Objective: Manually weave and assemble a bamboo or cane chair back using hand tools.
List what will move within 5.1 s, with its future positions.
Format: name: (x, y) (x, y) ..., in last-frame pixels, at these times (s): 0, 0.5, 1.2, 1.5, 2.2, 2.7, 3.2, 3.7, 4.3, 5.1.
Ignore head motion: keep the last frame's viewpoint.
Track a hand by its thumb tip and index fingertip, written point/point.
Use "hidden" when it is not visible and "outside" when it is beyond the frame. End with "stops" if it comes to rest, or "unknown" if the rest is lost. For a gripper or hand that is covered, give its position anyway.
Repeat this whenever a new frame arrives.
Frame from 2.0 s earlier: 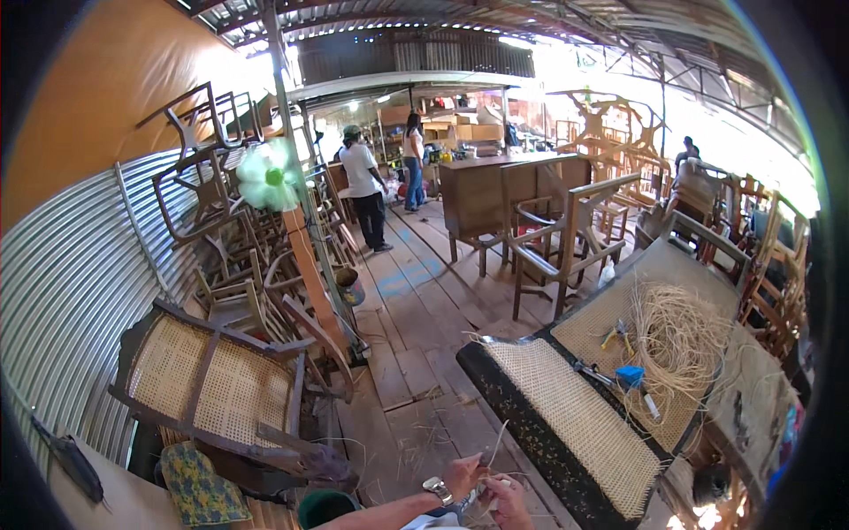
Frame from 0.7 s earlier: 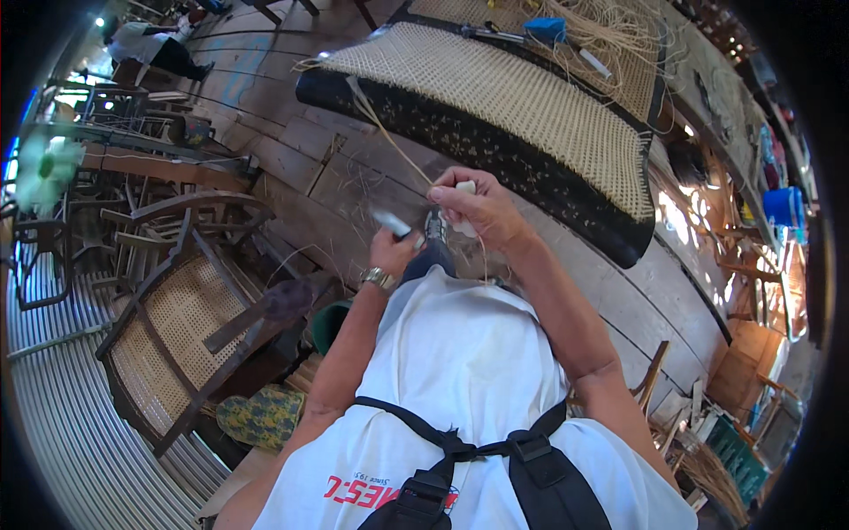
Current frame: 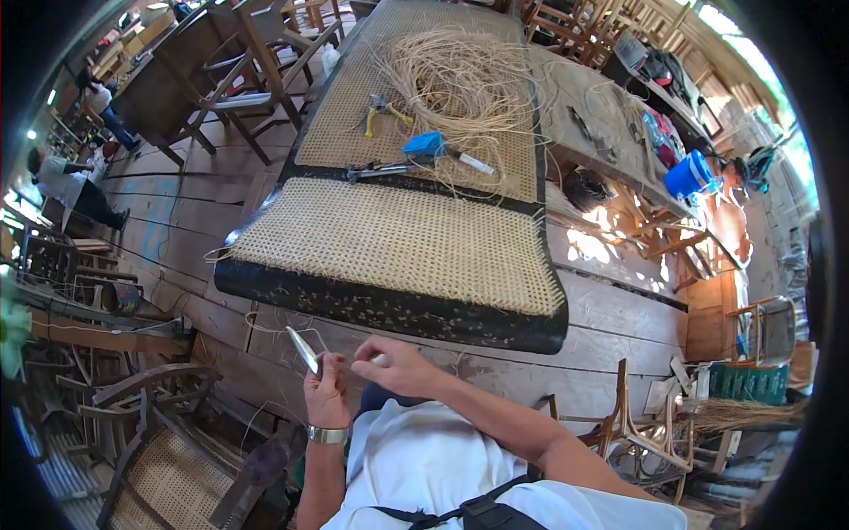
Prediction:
small steel knife: (305, 352) (247, 357) (245, 399) (272, 417) (243, 386) (232, 376) (241, 375) (239, 367) (248, 404) (298, 372)
long thin cane strand: (318, 338) (247, 340) (229, 367) (233, 359) (229, 348) (237, 352) (238, 340) (253, 355) (289, 356) (332, 356)
small white cloth: (379, 360) (418, 205) (427, 199) (427, 199) (427, 199) (427, 199) (427, 199) (427, 199) (427, 199) (475, 209)
yellow-handled pruning shears: (381, 111) (381, 111) (381, 111) (381, 111) (382, 97) (275, 360) (275, 381) (281, 367) (348, 184) (342, 189)
left hand: (328, 358)/(335, 361) (259, 363)/(263, 358) (261, 395)/(266, 393) (283, 413)/(288, 410) (261, 383)/(268, 391) (252, 374)/(258, 374) (260, 376)/(266, 375) (261, 367)/(267, 366) (270, 395)/(265, 394) (321, 380)/(315, 385)
right hand: (361, 365)/(361, 360) (420, 212)/(422, 201) (383, 131)/(393, 124) (358, 128)/(374, 116) (382, 115)/(384, 122) (295, 378)/(275, 345) (277, 389)/(277, 384) (280, 376)/(286, 378) (325, 207)/(346, 186) (492, 202)/(470, 207)

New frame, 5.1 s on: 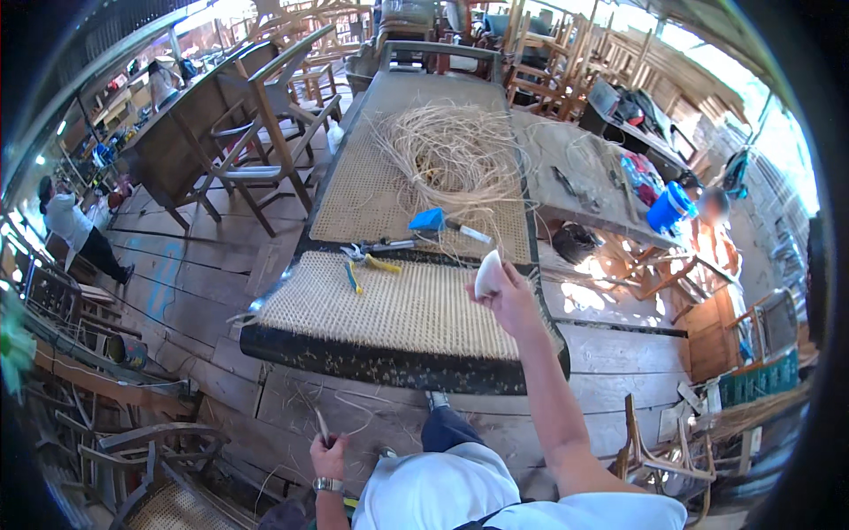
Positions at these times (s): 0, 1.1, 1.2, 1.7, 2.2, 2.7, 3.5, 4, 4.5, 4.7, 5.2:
small steel knife: (322, 428) (406, 439) (372, 449) (422, 435) (475, 417) (442, 440) (444, 438) (445, 437) (384, 446) hidden hidden
long thin cane strand: (356, 413) (457, 437) (447, 444) (265, 497) (374, 482) (483, 444) (292, 484) (506, 447) (440, 453) (421, 458) hidden
small white cloth: (488, 274) (494, 443) (512, 445) (517, 449) (523, 452) (507, 439) (491, 454) (479, 465) (490, 459) (572, 430) hidden
left hand: (345, 436)/(339, 440) (434, 443)/(429, 446) (396, 454)/(391, 455) outside (485, 431)/(475, 434) (469, 454)/(463, 459) (186, 476)/(184, 479) (466, 455)/(460, 456) (411, 459)/(403, 463) (305, 468)/(300, 472) (288, 453)/(280, 448)
right hand: (501, 267)/(482, 273) (493, 421)/(483, 436) (514, 420)/(503, 432) (663, 380)/(657, 378) (532, 428)/(518, 438) (517, 423)/(507, 428) (619, 417)/(627, 402) (477, 454)/(467, 445) (498, 431)/(488, 439) (581, 408)/(574, 412) (594, 401)/(591, 395)

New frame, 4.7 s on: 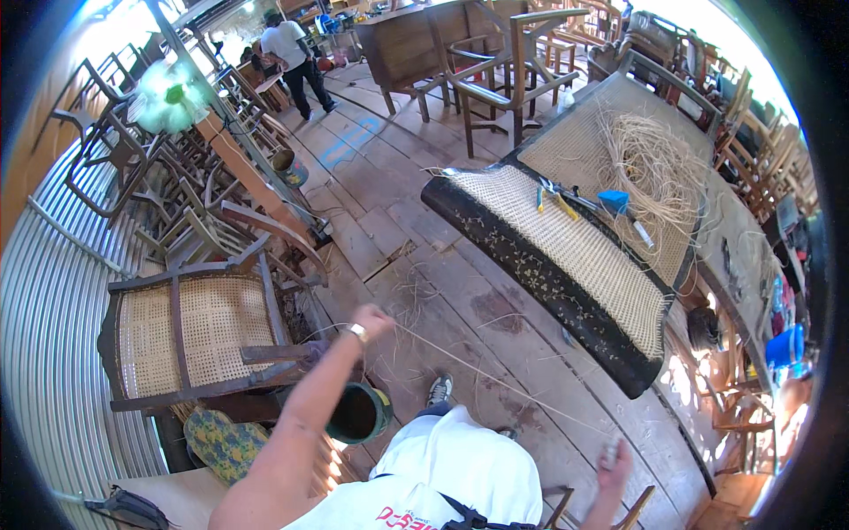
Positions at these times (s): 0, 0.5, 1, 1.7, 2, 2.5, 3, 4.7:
long thin cane strand: (491, 378) hidden hidden (491, 365) (544, 386) (533, 418) (526, 418) (503, 395)
small white cloth: (610, 453) hidden hidden (658, 437) (544, 421) (641, 459) (678, 484) (583, 448)
left hand: (394, 321)/(386, 322) (396, 293)/(393, 286) (550, 372)/(545, 366) (460, 371)/(451, 374) (511, 394)/(507, 399) (421, 374)/(414, 375) (378, 344)/(369, 341) (429, 348)/(418, 342)
right hand: (627, 445)/(620, 444) (637, 451)/(638, 446) (530, 393)/(520, 392) (673, 431)/(660, 419) (566, 409)/(553, 400) (657, 448)/(652, 448) (692, 473)/(687, 473) (599, 441)/(591, 437)

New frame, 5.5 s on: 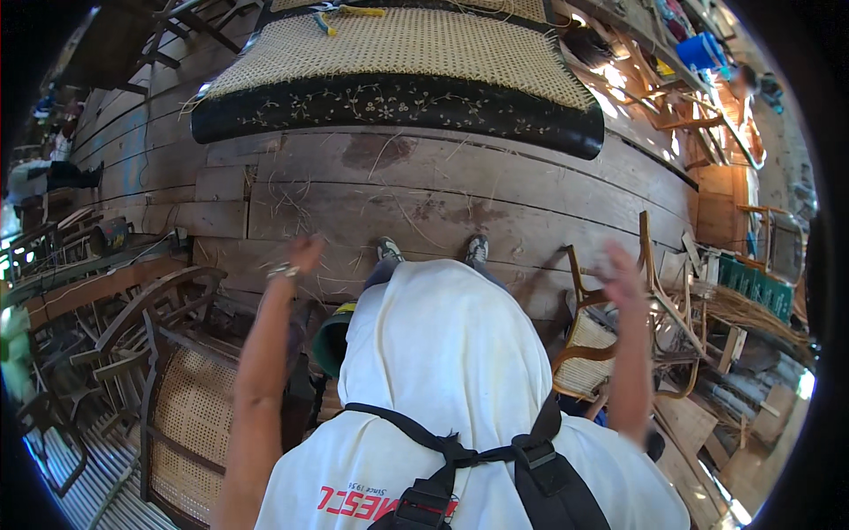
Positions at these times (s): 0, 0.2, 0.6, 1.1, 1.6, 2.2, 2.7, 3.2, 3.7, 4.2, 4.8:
small steel knife: hidden (429, 209) (381, 200) (316, 191) (253, 184) (267, 192) (292, 210) (268, 187) (266, 243) (250, 260) (239, 257)
long thin cane strand: (451, 218) (452, 213) (449, 230) (304, 233) (295, 176) (325, 192) (330, 179) (333, 168) (277, 212) (250, 232) (247, 223)
small white cloth: (605, 269) (489, 249) (503, 226) (500, 109) (490, 25) (475, 9) stops
yellow-handled pruning shears: (334, 13) (334, 13) (334, 13) (334, 13) (334, 13) (334, 13) (334, 13) (334, 13) (339, 23) outside (326, 175)
left hand: (315, 248)/(310, 256) (433, 222)/(430, 232) (401, 236)/(393, 236) (207, 310)/(202, 308) (288, 195)/(289, 197) (298, 204)/(312, 206) (318, 213)/(329, 205) (299, 181)/(301, 180) (288, 219)/(295, 219) (268, 239)/(272, 237) (262, 239)/(268, 239)
right hand: (613, 241)/(605, 238) (501, 226)/(484, 227) (523, 212)/(516, 211) (729, 241)/(726, 238) (491, 19)/(491, 12) (346, 187)/(342, 194) (349, 192)/(349, 195) (309, 104)/(313, 100) (322, 36)/(327, 23) outside (341, 169)/(315, 193)

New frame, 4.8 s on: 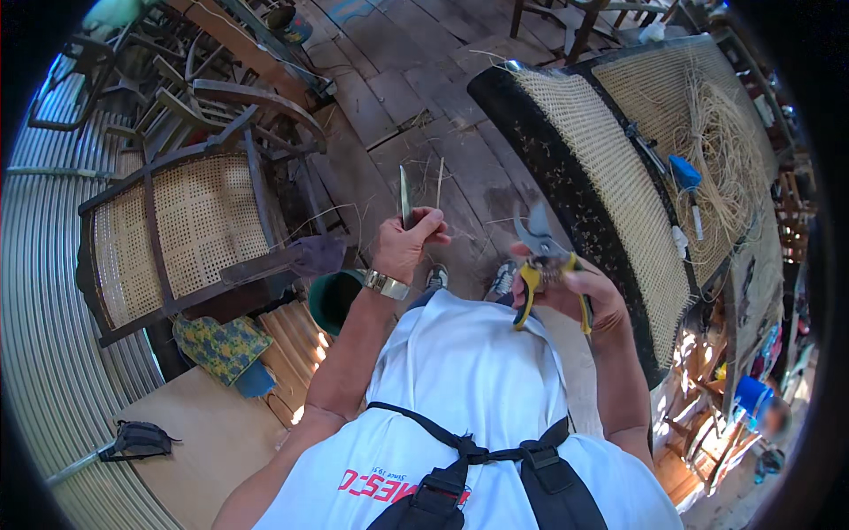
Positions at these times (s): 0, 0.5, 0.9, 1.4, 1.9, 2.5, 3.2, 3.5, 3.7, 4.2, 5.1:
small steel knife: (405, 197) (408, 214) (396, 221) (413, 192) (430, 165) (380, 98) (381, 116) (410, 96) (424, 85) (294, 66) (395, 214)
long thin cane strand: (439, 188) (438, 202) (459, 210) (482, 221) (504, 231) (579, 282) (569, 293) (514, 268) (524, 249) (433, 187) (518, 201)
yellow-handled pruning shears: (547, 262) (473, 261) (545, 202) (644, 174) (658, 176) stops
left hand: (437, 212)/(436, 214) (435, 228)/(438, 231) (428, 236)/(429, 235) (456, 248)/(452, 248) (457, 193)/(451, 192) (401, 121)/(395, 124) (408, 142)/(404, 141) (431, 129)/(431, 126) (439, 121)/(444, 116) (343, 74)/(347, 81) (387, 195)/(419, 206)
right hand: (561, 275)/(519, 250) (461, 254)/(461, 260) (536, 210)/(539, 196) (627, 172)/(649, 164) (546, 279)/(540, 281) (678, 429)/(677, 431) (662, 413)/(662, 422) (628, 420)/(638, 403) (569, 354)/(584, 311) (493, 261)/(488, 262) (536, 259)/(538, 255)

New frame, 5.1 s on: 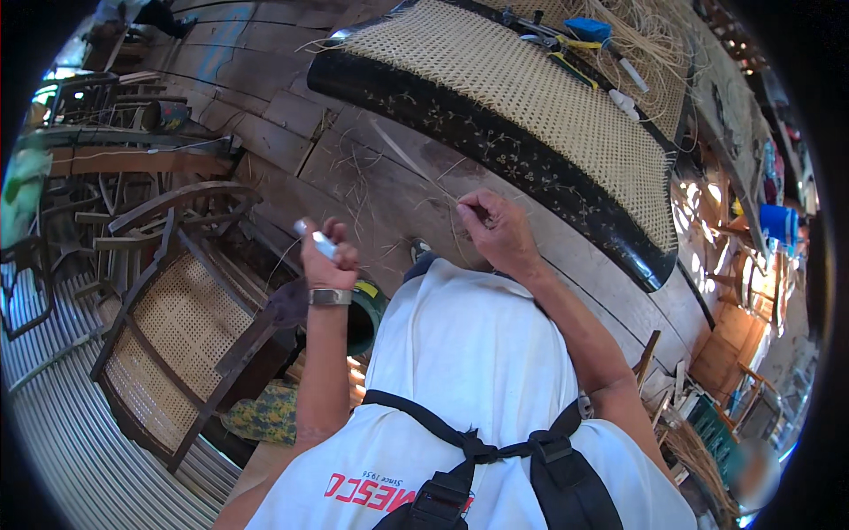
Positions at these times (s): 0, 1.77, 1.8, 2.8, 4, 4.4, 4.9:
small steel knife: (318, 240) (342, 238) (341, 238) (297, 264) (184, 230) (371, 238) (634, 273)
long thin cane strand: (414, 166) (344, 228) (343, 228) (354, 263) (508, 256) (546, 252) (649, 286)
left hand: (301, 228)/(335, 219) (378, 236)/(382, 237) (380, 237)/(383, 238) (326, 261)/(334, 263) (207, 218)/(214, 221) (295, 202)/(275, 213) (626, 291)/(623, 287)
right hand: (464, 211)/(464, 207) (426, 255)/(425, 249) (427, 243)/(427, 238) (403, 269)/(391, 247) (655, 285)/(651, 287) (663, 279)/(659, 281) (676, 288)/(672, 290)

